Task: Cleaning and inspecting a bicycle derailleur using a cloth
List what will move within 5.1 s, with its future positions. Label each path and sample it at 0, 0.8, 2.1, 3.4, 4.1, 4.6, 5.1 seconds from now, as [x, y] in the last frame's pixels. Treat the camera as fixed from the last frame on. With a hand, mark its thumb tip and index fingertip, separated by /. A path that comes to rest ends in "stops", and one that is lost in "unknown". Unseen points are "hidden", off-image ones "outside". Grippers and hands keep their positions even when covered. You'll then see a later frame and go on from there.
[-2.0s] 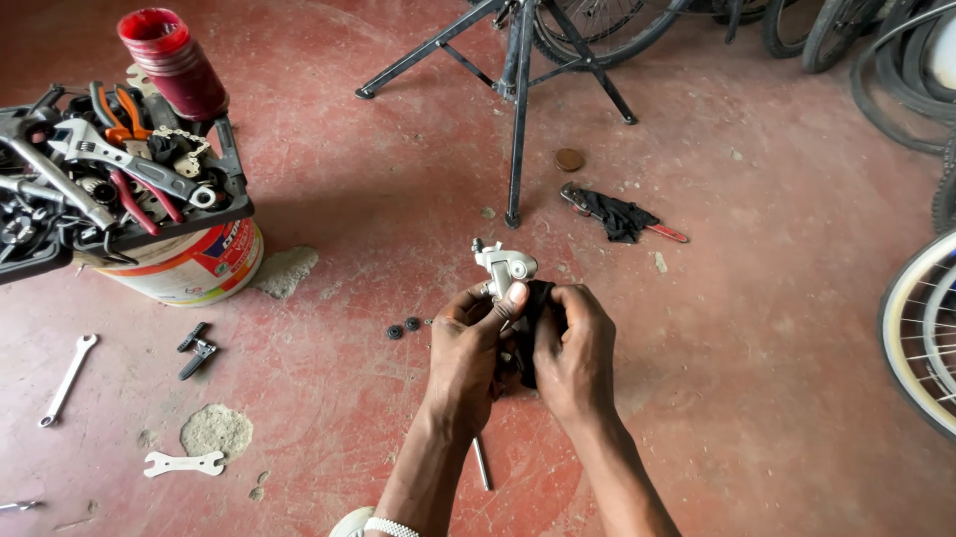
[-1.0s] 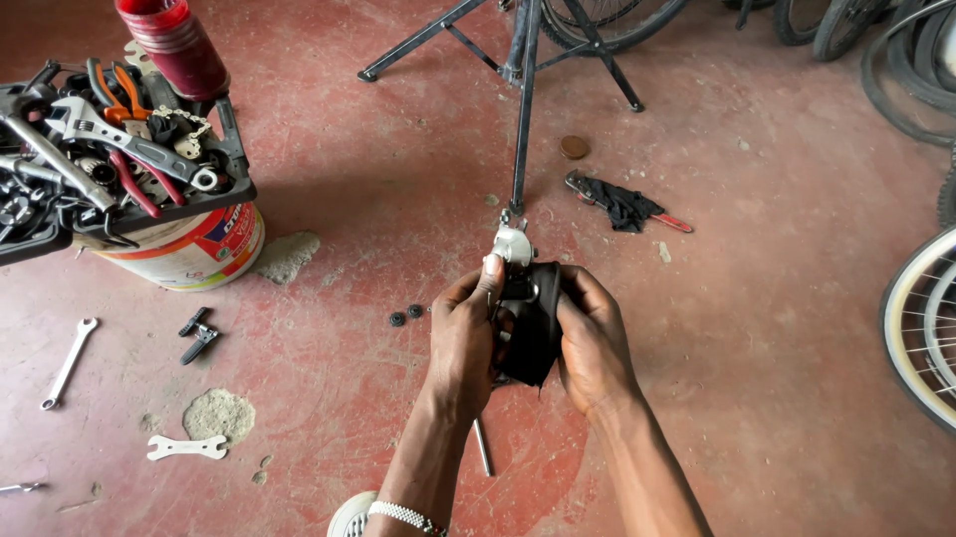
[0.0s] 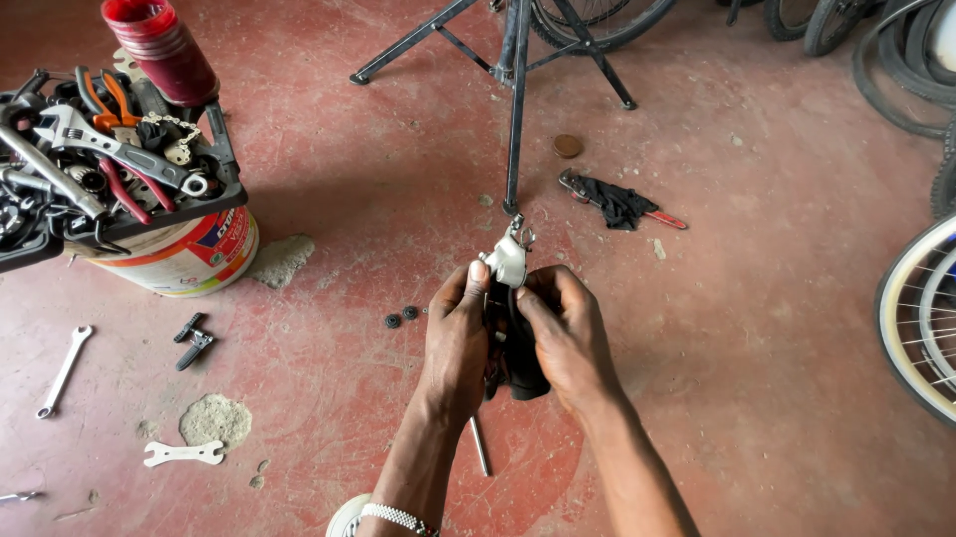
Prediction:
silver and black bicycle derailleur: [506, 273] [495, 278] [453, 270] [490, 268] [485, 265] [496, 272] [491, 266]
black cleaning cloth: [521, 346] [520, 361] [508, 317] [534, 312] [512, 355] [524, 331] [499, 366]
left hand: [482, 267]/[505, 268] [470, 269]/[495, 281] [428, 260]/[468, 286] [463, 267]/[493, 300] [466, 263]/[482, 277] [475, 257]/[500, 294] [473, 255]/[480, 285]
right hand: [507, 295]/[508, 290] [492, 303]/[493, 316] [508, 275]/[502, 259] [495, 293]/[508, 281] [501, 302]/[494, 294] [519, 285]/[523, 271] [516, 296]/[507, 288]

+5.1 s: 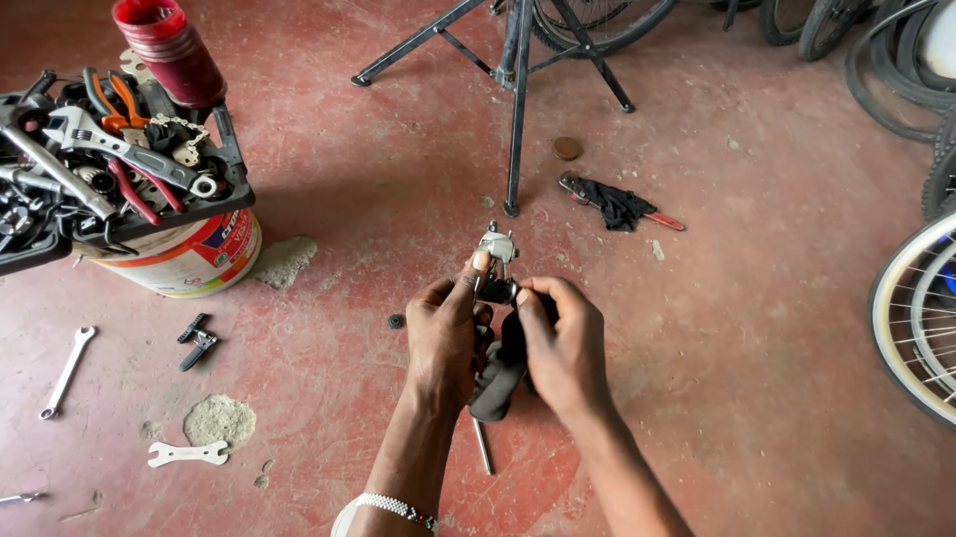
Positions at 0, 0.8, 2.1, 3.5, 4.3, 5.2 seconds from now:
silver and black bicycle derailleur: [497, 265] [514, 263] [495, 255] [513, 265] [478, 267] [483, 262]
black cleaning cloth: [505, 365] [519, 366] [535, 318] [537, 318] [518, 309] [557, 306]
left hand: [480, 254]/[486, 284] [494, 257]/[506, 265] [509, 261]/[499, 271] [513, 269]/[505, 275] [448, 260]/[488, 280] [465, 241]/[478, 270]
right hand: [522, 296]/[514, 288] [526, 300]/[521, 306] [528, 283]/[531, 268] [537, 290]/[540, 290] [505, 287]/[503, 280] [560, 279]/[549, 280]

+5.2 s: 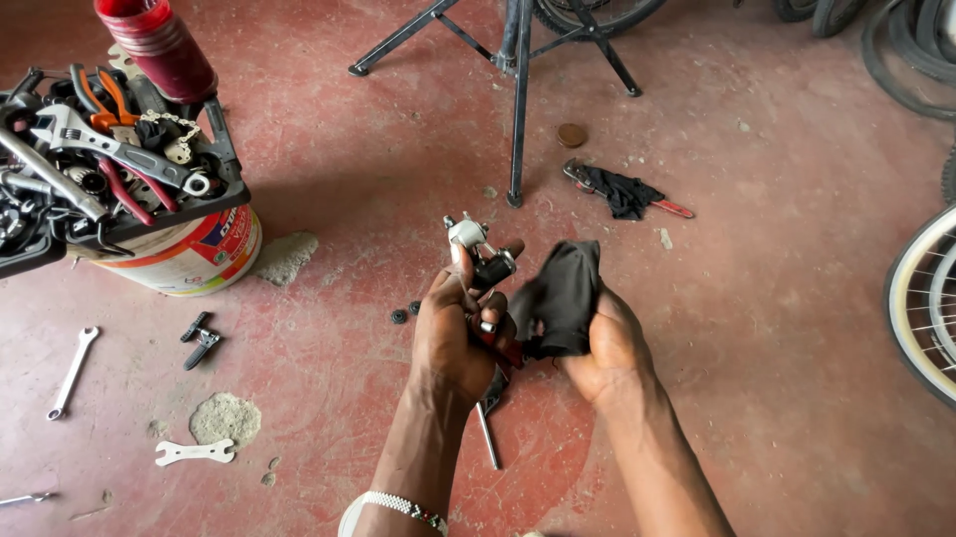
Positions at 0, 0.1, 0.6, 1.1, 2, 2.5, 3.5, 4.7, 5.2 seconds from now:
silver and black bicycle derailleur: [480, 255] [479, 249] [513, 262] [497, 249] [528, 256] [522, 265] [520, 267] [518, 270] [501, 252]
black cleaning cloth: [559, 298] [557, 305] [555, 294] [542, 292] [550, 317] [532, 323] [529, 329] [526, 336] [545, 315]
left hand: [460, 234]/[474, 264] [463, 231]/[475, 255] [538, 254]/[509, 269] [489, 249]/[488, 281] [520, 260]/[519, 276] [493, 254]/[511, 278] [492, 252]/[510, 274] [482, 257]/[508, 274] [469, 244]/[489, 276]
right hand: [561, 270]/[549, 271] [564, 265]/[552, 265] [555, 270]/[556, 279] [554, 266]/[545, 253] [556, 276]/[548, 265] [532, 291]/[531, 299] [531, 300]/[529, 302] [532, 295]/[525, 287] [554, 277]/[544, 275]

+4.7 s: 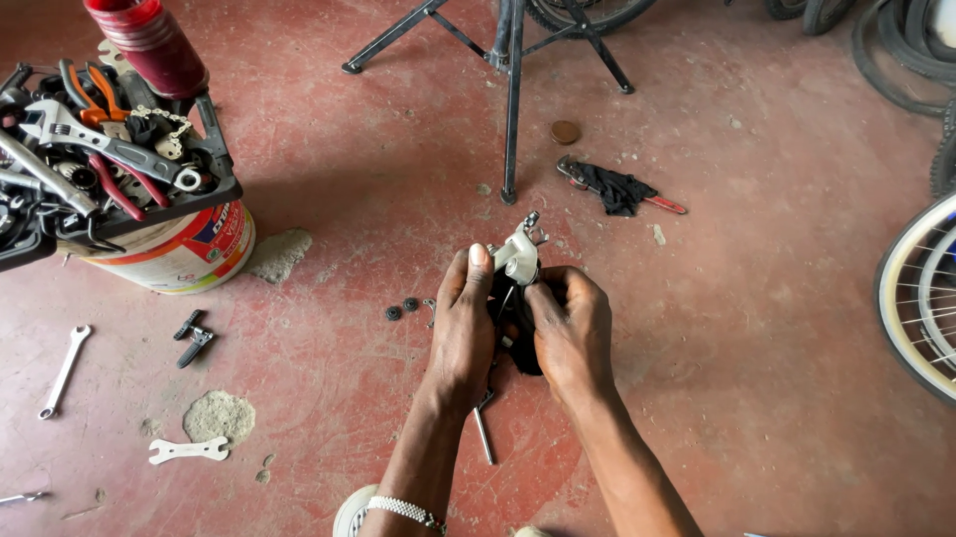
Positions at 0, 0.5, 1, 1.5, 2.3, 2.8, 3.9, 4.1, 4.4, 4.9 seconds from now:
silver and black bicycle derailleur: [515, 265] [498, 248] [497, 232] [506, 239] [513, 251] [506, 256] [512, 249] [507, 248] stops
black cleaning cloth: [523, 331] [543, 311] [549, 285] [522, 288] [525, 293] [520, 303] [536, 293] [530, 295] [527, 292] [517, 289]
left hand: [479, 252]/[505, 270] [466, 240]/[486, 272] [476, 240]/[501, 251] [480, 243]/[494, 264] [489, 249]/[496, 279] [478, 251]/[489, 280] [476, 237]/[504, 260] [472, 238]/[499, 265] [472, 240]/[493, 269] [461, 243]/[489, 270]
right hand: [529, 290]/[522, 283] [551, 273]/[541, 271] [576, 246]/[557, 235] [519, 291]/[519, 258] [521, 308]/[528, 277] [522, 308]/[519, 282] [519, 309]/[532, 274] [512, 299]/[523, 272] [511, 295]/[518, 269] [525, 303]/[516, 273]

